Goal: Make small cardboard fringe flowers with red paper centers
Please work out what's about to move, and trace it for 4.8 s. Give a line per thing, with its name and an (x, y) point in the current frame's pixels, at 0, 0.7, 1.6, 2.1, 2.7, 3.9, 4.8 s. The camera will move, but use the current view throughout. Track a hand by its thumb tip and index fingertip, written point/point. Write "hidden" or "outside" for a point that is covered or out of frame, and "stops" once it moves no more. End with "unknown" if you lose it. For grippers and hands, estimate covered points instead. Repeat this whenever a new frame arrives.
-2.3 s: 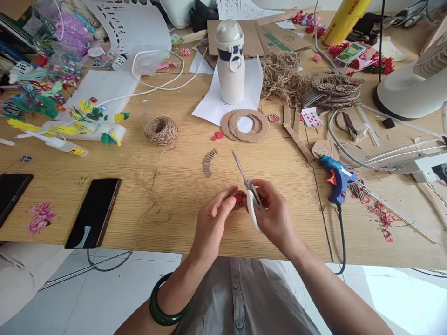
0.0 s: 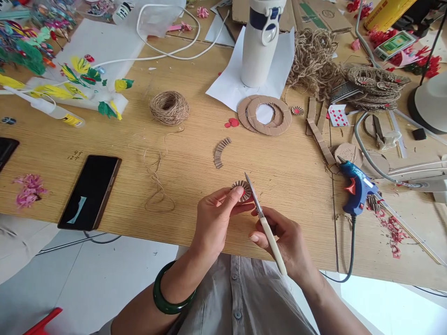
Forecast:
cardboard fringe flower with red center: (242, 191) (244, 199) (246, 201) (244, 205) (238, 203) (261, 169) hidden
white-handled scissors: (263, 220) (267, 225) (267, 227) (268, 230) (278, 226) (306, 210) (306, 210)
left hand: (244, 186)/(248, 192) (248, 194)/(249, 199) (249, 197)/(253, 200) (249, 201)/(250, 208) (242, 200)/(245, 205) (271, 166)/(273, 168) (252, 148)/(257, 151)
right hand: (245, 234)/(251, 220) (253, 246)/(254, 225) (252, 243)/(255, 226) (253, 249)/(257, 234) (266, 237)/(271, 223) (265, 170)/(265, 175) unknown

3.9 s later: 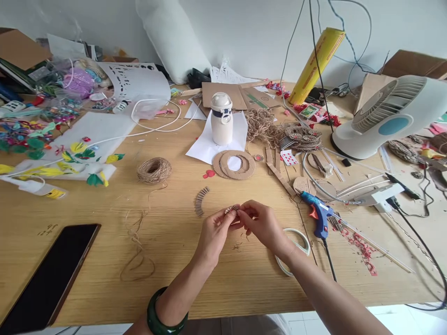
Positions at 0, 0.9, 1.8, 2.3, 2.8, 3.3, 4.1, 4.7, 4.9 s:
cardboard fringe flower with red center: (233, 211) hidden (242, 213) (232, 239) (219, 243) (221, 240) (223, 245) stops
white-handled scissors: (283, 246) (283, 246) (283, 246) (274, 237) (272, 231) (249, 263) (246, 266) stops
left hand: (239, 208)/(243, 208) (223, 195)/(229, 195) (243, 211)/(244, 213) (237, 234)/(236, 234) (223, 242)/(222, 240) (223, 237)/(221, 236) (227, 240)/(225, 242) (226, 241)/(225, 240) (226, 242)/(225, 236)

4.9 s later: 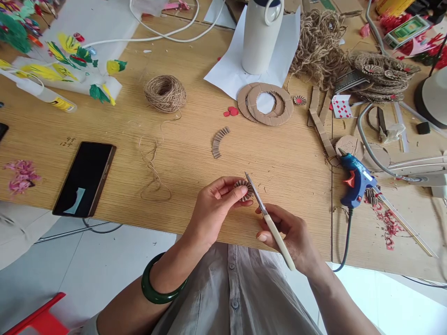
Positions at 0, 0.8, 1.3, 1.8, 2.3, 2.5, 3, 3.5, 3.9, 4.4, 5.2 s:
cardboard fringe flower with red center: (244, 190) (246, 193) (245, 195) (241, 198) (244, 201) stops
white-handled scissors: (267, 217) (267, 219) (267, 221) (269, 225) (270, 224) (269, 225) stops
left hand: (249, 188)/(247, 182) (252, 191)/(248, 185) (252, 193)/(249, 186) (248, 196)/(246, 186) (251, 200)/(250, 185) (251, 202)/(252, 186) (248, 201)/(248, 190) (249, 199)/(249, 200) stops
right hand: (254, 233)/(254, 215) (255, 243)/(254, 216) (254, 242)/(255, 221) (254, 244)/(260, 229) (259, 249)/(259, 225) (256, 249)/(260, 229) (256, 246)/(261, 232) (257, 250)/(259, 227) (255, 248)/(257, 226) (257, 249)/(258, 230) (254, 247)/(261, 231)

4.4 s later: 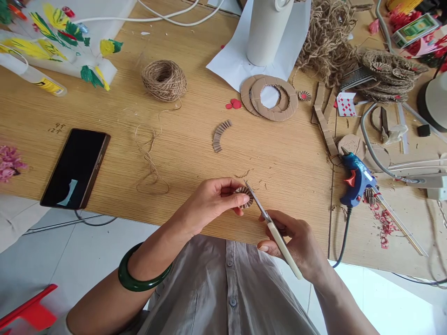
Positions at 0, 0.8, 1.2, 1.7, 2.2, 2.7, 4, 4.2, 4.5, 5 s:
cardboard fringe flower with red center: (244, 197) (243, 199) (244, 197) (247, 201) (243, 199) (247, 200) (257, 201) (258, 199) (251, 197) (253, 202)
white-handled scissors: (270, 224) (270, 226) (271, 225) (270, 225) (271, 226) (278, 208) (284, 200) (284, 200) (284, 216) (276, 226)
left hand: (252, 197)/(250, 196) (253, 196)/(251, 199) (252, 196)/(248, 200) (254, 201)/(251, 204) (252, 197)/(247, 203) (255, 200)/(257, 195) (265, 203)/(262, 201) (263, 199)/(263, 201) (258, 195)/(254, 201) (261, 200)/(258, 203)
right hand: (258, 246)/(258, 226) (255, 244)/(261, 227) (257, 243)/(259, 227) (257, 244)/(258, 227) (256, 247)/(262, 232) (264, 214)/(265, 203) (265, 203)/(271, 191) (263, 205)/(268, 192) (264, 231)/(268, 213) (262, 249)/(262, 225)

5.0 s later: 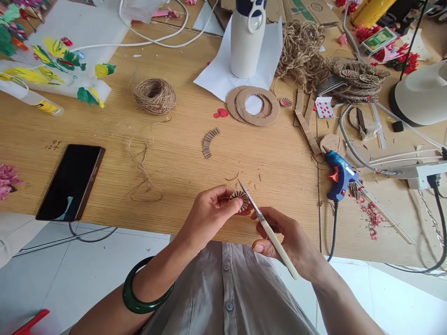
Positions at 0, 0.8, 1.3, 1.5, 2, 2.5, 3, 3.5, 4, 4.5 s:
cardboard fringe flower with red center: (240, 201) (239, 203) (238, 204) (239, 206) (238, 211) (240, 207) (239, 207) (234, 196) (232, 184) (235, 185)
white-handled scissors: (263, 222) (262, 224) (267, 223) (266, 225) (263, 228) (265, 227) (266, 228) (273, 213) (272, 196) (263, 185)
left hand: (247, 198)/(245, 202) (246, 199)/(245, 204) (246, 201)/(246, 207) (247, 205)/(248, 209) (245, 211)/(247, 214) (246, 206)/(246, 209) (244, 204)/(244, 209) (240, 193)/(241, 193) (234, 180)/(239, 181) (241, 184)/(246, 181)
right hand: (249, 244)/(252, 223) (248, 240)/(253, 229) (252, 242)/(254, 223) (251, 249)/(253, 225) (250, 250)/(252, 230) (252, 247)/(255, 231) (251, 246)/(257, 233) (257, 220)/(259, 212) (255, 199)/(257, 194) (244, 187)/(251, 178)

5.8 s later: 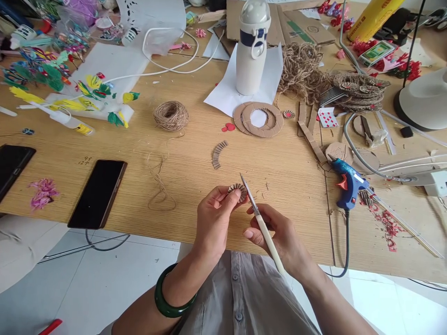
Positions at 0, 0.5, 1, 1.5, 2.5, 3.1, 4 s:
cardboard fringe flower with red center: (237, 193) (238, 193) (237, 194) (239, 197) (241, 201) (243, 211) (235, 196)
white-handled scissors: (259, 218) (258, 216) (260, 218) (265, 221) (269, 222) (268, 227) (306, 200)
left hand: (242, 188)/(238, 194) (242, 187)/(240, 194) (242, 190)/(240, 194) (242, 192)/(241, 199) (246, 198)/(245, 204) (248, 208)/(250, 210) (234, 191)/(244, 185)
right hand: (240, 231)/(247, 216) (241, 227)/(247, 217) (242, 231)/(251, 222) (248, 236)/(257, 227) (252, 237)/(259, 226) (253, 247)/(261, 235) (309, 209)/(311, 197)

